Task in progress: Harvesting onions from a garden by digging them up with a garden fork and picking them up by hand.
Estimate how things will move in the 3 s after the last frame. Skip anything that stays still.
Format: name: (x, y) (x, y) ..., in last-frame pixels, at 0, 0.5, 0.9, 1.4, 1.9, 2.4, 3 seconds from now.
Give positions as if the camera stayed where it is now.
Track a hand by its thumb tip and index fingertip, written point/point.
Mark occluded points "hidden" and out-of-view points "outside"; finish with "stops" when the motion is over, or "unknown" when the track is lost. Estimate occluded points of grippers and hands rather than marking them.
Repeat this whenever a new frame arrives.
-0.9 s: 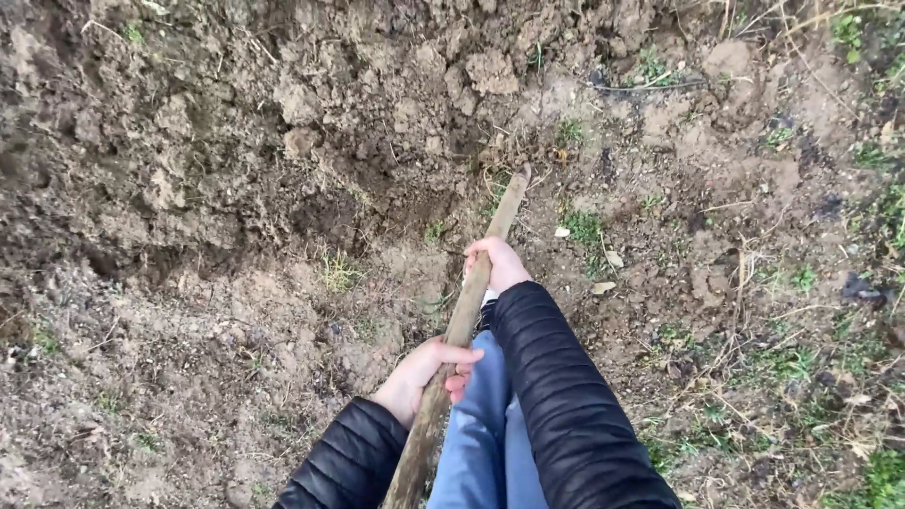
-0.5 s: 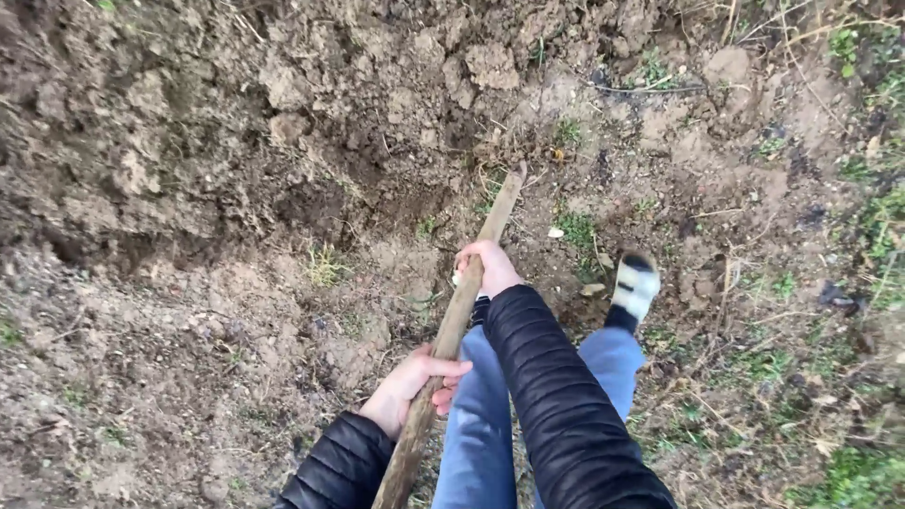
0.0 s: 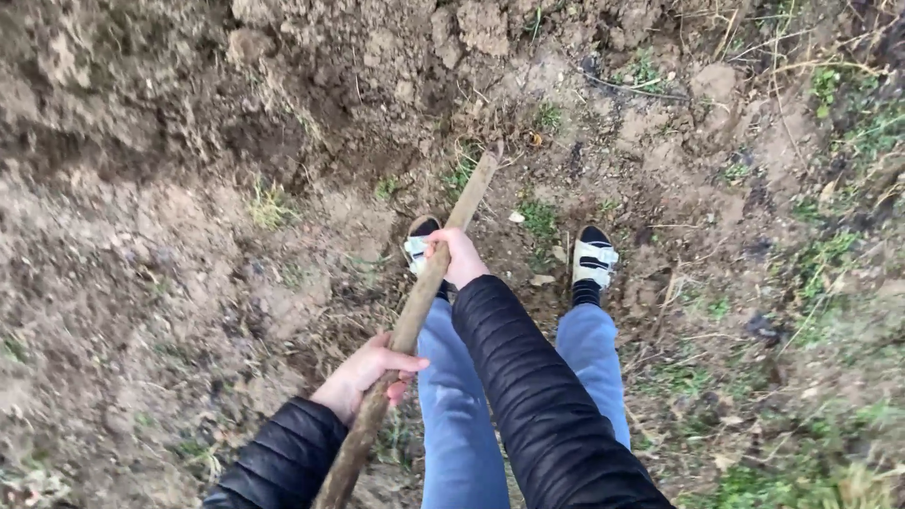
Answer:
wooden-handled garden fork: (430, 280) (457, 296) (479, 279) (495, 266) (494, 231) (483, 258) (547, 292)
left hand: (431, 365)/(407, 359) (463, 379)/(452, 358) (477, 399)/(464, 368) (494, 399)/(485, 390) (504, 383)/(493, 374) (479, 448)/(470, 431) (539, 487)/(527, 429)
right hand: (427, 237)/(439, 243) (443, 259)/(450, 259) (462, 261)/(471, 260) (480, 280)/(485, 277) (476, 258)/(503, 242) (453, 302)/(481, 274) (549, 281)/(532, 305)

